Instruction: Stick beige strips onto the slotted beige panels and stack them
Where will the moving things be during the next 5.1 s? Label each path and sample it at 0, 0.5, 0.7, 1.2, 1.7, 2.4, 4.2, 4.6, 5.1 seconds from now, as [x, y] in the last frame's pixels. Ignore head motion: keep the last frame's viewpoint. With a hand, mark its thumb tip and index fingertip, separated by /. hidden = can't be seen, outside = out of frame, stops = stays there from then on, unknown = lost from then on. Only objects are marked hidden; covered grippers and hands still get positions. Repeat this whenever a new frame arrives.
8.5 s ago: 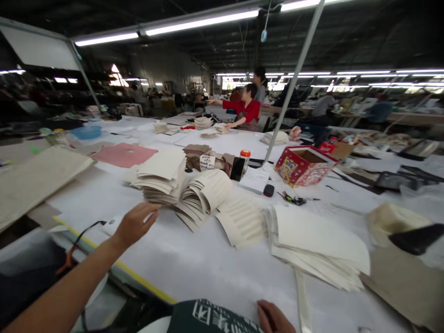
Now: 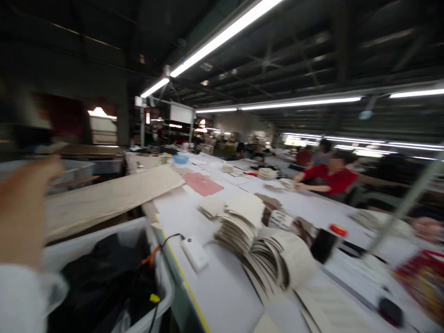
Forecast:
beige sheet with white adhesive back: hidden hidden outside outside outside outside [314, 328] [309, 322] [327, 322]

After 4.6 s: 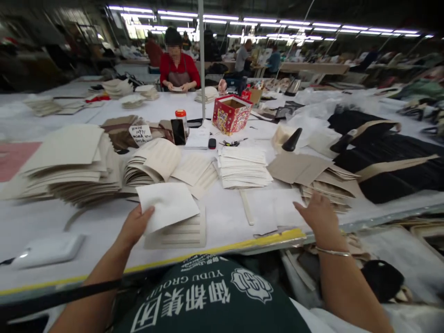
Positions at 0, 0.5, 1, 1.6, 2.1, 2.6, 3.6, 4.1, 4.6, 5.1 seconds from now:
beige sheet with white adhesive back: [168, 204] [163, 200] [171, 203] [174, 199] [194, 223] [187, 225] [184, 218] [184, 217] [185, 219] [185, 222]
left hand: [160, 207]/[158, 203] [150, 203]/[152, 196] [172, 203]/[175, 198] [167, 197]/[160, 176] [162, 242]/[169, 218] unknown
right hand: [290, 200]/[305, 192] [199, 249]/[195, 235] [189, 203]/[182, 201] [187, 242]/[196, 202] [218, 209]/[216, 197] [201, 219]/[204, 220] [215, 228]/[214, 224] [215, 227]/[214, 224] [214, 229]/[213, 226] [214, 230]/[214, 229]

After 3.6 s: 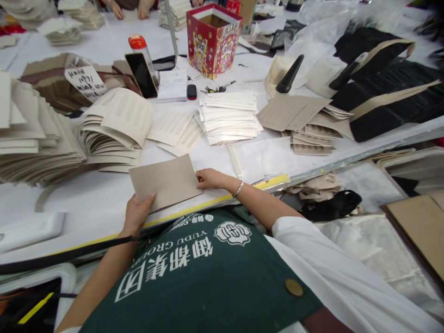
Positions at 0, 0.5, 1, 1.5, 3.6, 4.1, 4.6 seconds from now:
left hand: [154, 194]/[150, 190] [156, 193]/[151, 188] [155, 204]/[149, 194] [153, 209]/[148, 199] unknown

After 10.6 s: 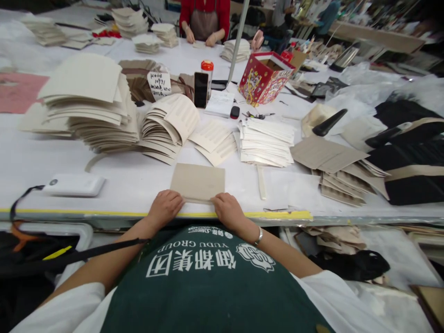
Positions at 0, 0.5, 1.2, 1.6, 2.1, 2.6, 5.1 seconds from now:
beige sheet with white adhesive back: [198, 183] [198, 182] [199, 183] [200, 182] [199, 184] [199, 185] [205, 202]
left hand: [183, 202]/[183, 202] [195, 199]/[186, 194] [198, 187]/[196, 182] [189, 178]/[182, 178] [185, 173]/[179, 175] [199, 176]/[199, 169] [191, 219]/[186, 206]
right hand: [216, 205]/[210, 202] [211, 203]/[216, 198] [209, 190]/[210, 186] [213, 185]/[217, 184] [215, 181]/[219, 180] [206, 176]/[206, 172] unknown

